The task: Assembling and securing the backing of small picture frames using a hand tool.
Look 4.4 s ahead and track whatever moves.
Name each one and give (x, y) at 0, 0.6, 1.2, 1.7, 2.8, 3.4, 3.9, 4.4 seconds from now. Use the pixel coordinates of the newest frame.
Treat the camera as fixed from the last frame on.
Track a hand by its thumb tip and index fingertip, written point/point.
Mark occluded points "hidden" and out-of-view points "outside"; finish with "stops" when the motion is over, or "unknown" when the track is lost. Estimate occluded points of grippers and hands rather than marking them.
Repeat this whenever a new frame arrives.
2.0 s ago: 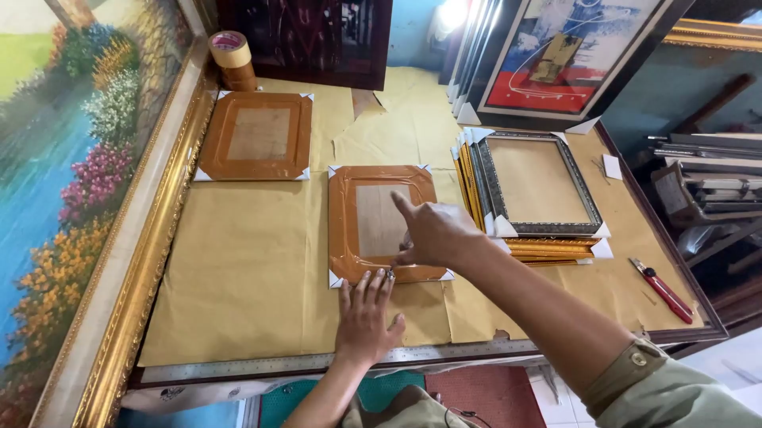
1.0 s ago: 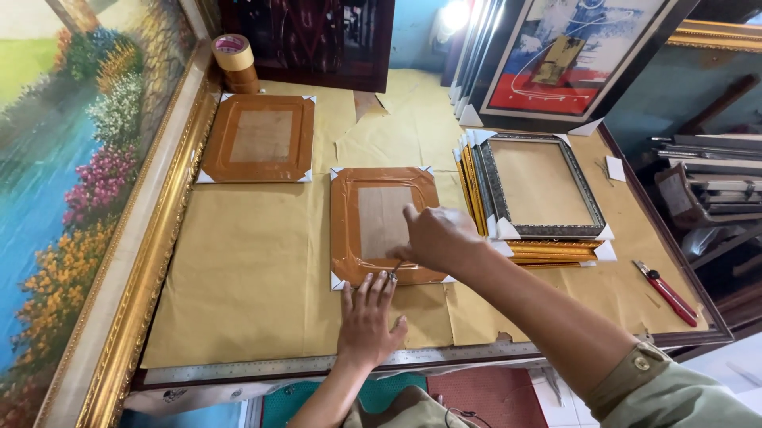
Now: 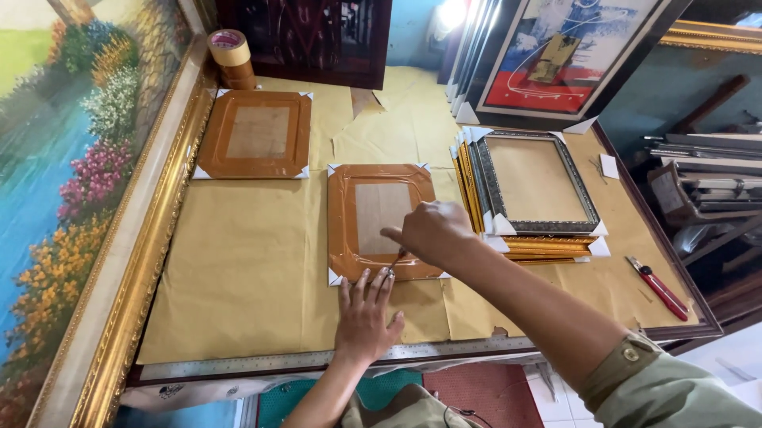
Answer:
right hand: (379, 232)/(423, 254) (421, 239)/(400, 259) (401, 239)/(417, 230) (414, 257)/(376, 196) (382, 237)/(411, 193) (432, 232)/(407, 248) (402, 247)/(415, 229) (427, 229)/(397, 247)

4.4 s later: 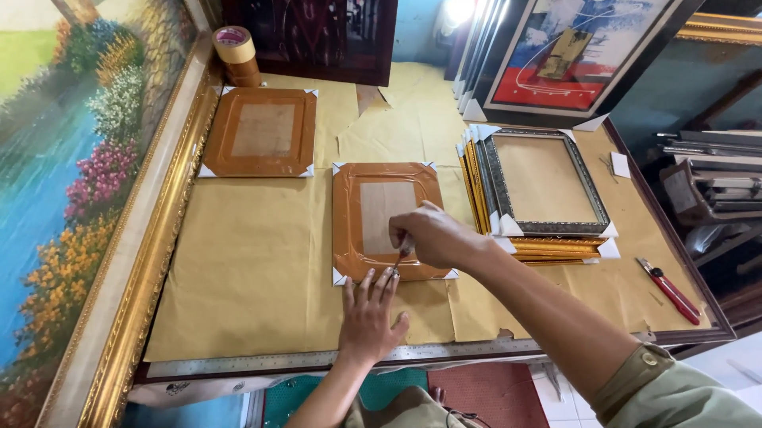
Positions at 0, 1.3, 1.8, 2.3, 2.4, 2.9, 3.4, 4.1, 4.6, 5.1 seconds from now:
right hand: (432, 231)/(402, 249) (385, 260)/(393, 195) (407, 248)/(412, 237) (381, 241)/(407, 208) (408, 229)/(416, 229) (432, 234)/(405, 251) (414, 235)/(415, 238) (382, 233)/(404, 188) (404, 243)/(407, 232) (374, 236)/(408, 227)

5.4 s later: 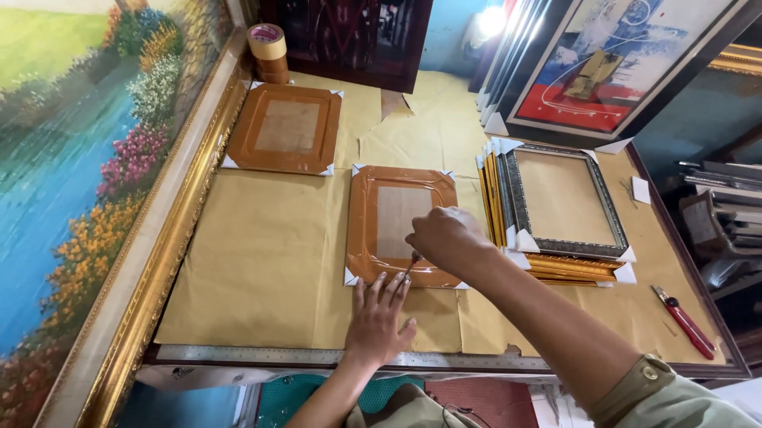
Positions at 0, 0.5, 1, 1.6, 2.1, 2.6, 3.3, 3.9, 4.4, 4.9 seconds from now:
right hand: (440, 247)/(424, 250) (416, 247)/(384, 218) (410, 240)/(430, 237) (391, 265)/(402, 187) (417, 251)/(424, 243) (408, 269)/(419, 215) (433, 245)/(410, 266) (408, 245)/(426, 240) (429, 256)/(396, 215) (421, 254)/(427, 241)

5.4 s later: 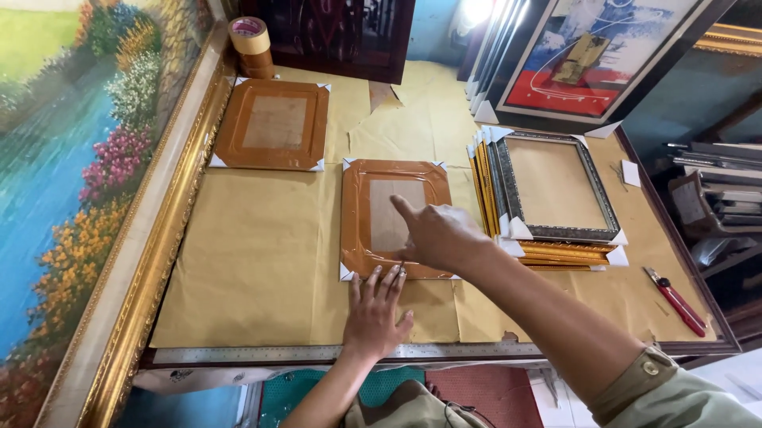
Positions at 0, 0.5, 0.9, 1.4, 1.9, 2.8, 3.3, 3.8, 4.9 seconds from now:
right hand: (392, 259)/(395, 195) (416, 242)/(414, 235) (401, 264)/(392, 185) (410, 236)/(423, 228) (411, 262)/(380, 202) (429, 231)/(402, 233) (411, 231)/(417, 219) (405, 257)/(386, 195) (396, 227)/(437, 246)

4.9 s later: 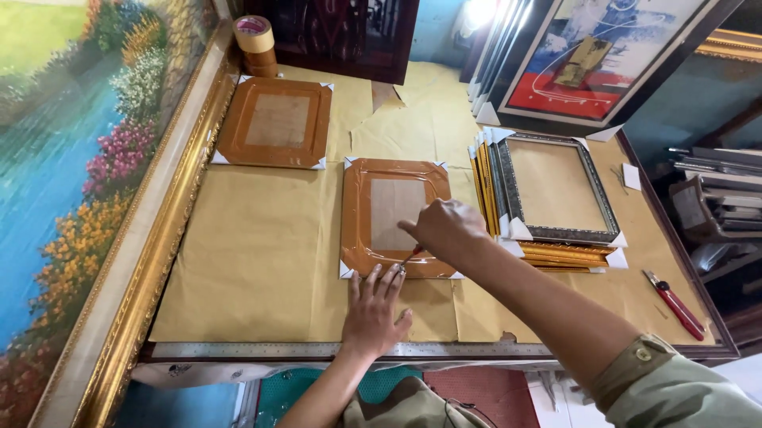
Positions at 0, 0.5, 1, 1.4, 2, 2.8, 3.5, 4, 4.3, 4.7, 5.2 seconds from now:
red-handled screwdriver: (417, 250) (411, 248) (441, 253) (398, 243) (396, 240) (601, 298) (601, 291) (623, 304) (637, 305) (583, 285) (563, 291)
left hand: (411, 311)/(403, 273) (409, 310)/(401, 270) (409, 311)/(401, 274) (408, 309)/(398, 273) (407, 309)/(398, 271) (406, 310)/(402, 269) (410, 308)/(406, 269) (408, 291)/(403, 272) (405, 275)/(404, 274) (405, 276)/(402, 273) (412, 267)/(414, 264)
right hand: (396, 224)/(436, 243) (422, 244)/(415, 242) (462, 264)/(463, 258) (393, 253)/(411, 269) (404, 260)/(404, 261) (577, 305)/(574, 298) (578, 292)/(571, 296) (597, 302)/(594, 302) (602, 304)/(602, 304) (571, 299)/(573, 305) (539, 309)/(544, 312)

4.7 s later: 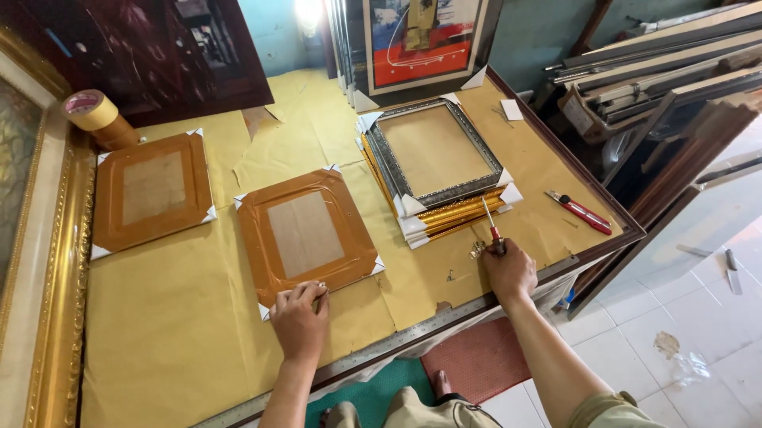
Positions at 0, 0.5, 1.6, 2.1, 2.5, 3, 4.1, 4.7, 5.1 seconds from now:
red-handled screwdriver: (494, 232) (476, 246) (540, 253) (411, 301) (407, 314) (405, 315) (404, 303) (408, 247) (389, 240)
small metal hanger clip: (323, 287) (320, 280) (496, 234) stops
left hand: (327, 293)/(323, 291) (322, 284)/(324, 281) (483, 256)/(478, 252) (389, 363)/(384, 336) (386, 359)/(382, 339) (378, 372)/(380, 340) (380, 365)/(385, 345) (230, 322)/(223, 311) (271, 255)/(258, 259)
right hand: (488, 249)/(493, 253) (462, 271)/(467, 272) (513, 272)/(518, 270) (420, 330)/(424, 315) (425, 348)/(425, 321) (428, 347)/(428, 322) (411, 325)/(422, 318) (393, 264)/(402, 263) (375, 256)/(380, 257)

